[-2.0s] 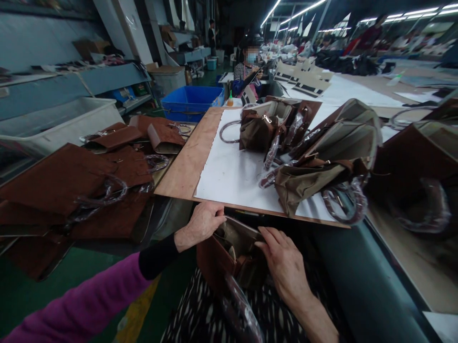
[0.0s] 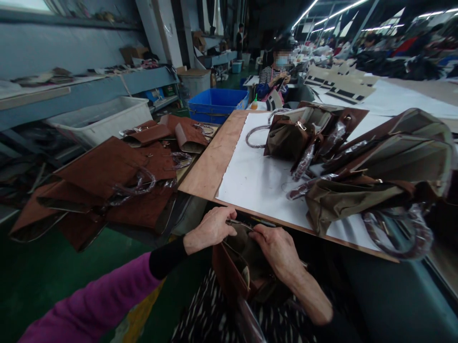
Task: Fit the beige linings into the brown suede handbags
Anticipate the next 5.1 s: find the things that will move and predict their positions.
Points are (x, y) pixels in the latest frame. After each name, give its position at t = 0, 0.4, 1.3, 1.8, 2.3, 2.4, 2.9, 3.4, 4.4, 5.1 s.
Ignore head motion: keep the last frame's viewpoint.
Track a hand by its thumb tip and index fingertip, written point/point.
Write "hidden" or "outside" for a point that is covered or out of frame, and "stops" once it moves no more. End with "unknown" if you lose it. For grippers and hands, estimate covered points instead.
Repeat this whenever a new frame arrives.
brown suede handbag with beige lining: (245, 269) (246, 269) (247, 272) (248, 268) (246, 266) (246, 267) (247, 273) (264, 274) (245, 289) (245, 286)
left hand: (234, 232)/(234, 223) (234, 226)/(241, 221) (229, 222)/(228, 229) (229, 220)/(230, 222) (232, 224)/(236, 229) (232, 224)/(236, 229) (231, 229)/(233, 227) (225, 248)/(221, 223) (217, 270)/(224, 253) (224, 245)/(220, 253)
right hand: (253, 231)/(255, 240) (255, 232)/(255, 240) (255, 229)/(256, 240) (256, 229)/(251, 231) (246, 228)/(244, 228) (243, 227)/(244, 231) (236, 235)/(235, 232) (264, 215)/(265, 220) (270, 255)/(259, 254) (267, 247)/(262, 251)

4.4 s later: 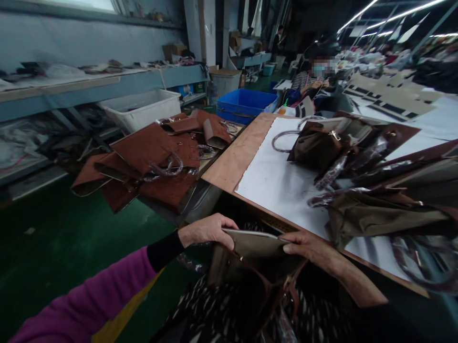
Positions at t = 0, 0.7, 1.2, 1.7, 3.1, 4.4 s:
left hand: (234, 250)/(240, 240) (242, 231)/(237, 238) (259, 235)/(258, 239) (263, 239)/(260, 243) (268, 236)/(262, 241) (250, 231)/(247, 232)
right hand: (284, 250)/(272, 249) (283, 243)/(276, 247) (280, 240)/(276, 248) (277, 242)/(270, 241) (274, 241)/(270, 241) (261, 234)/(259, 237)

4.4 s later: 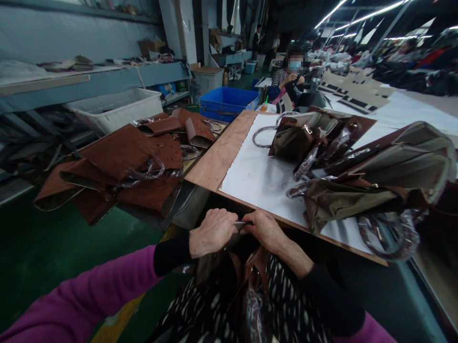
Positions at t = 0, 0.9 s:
left hand: (234, 227)/(231, 229) (220, 227)/(218, 235)

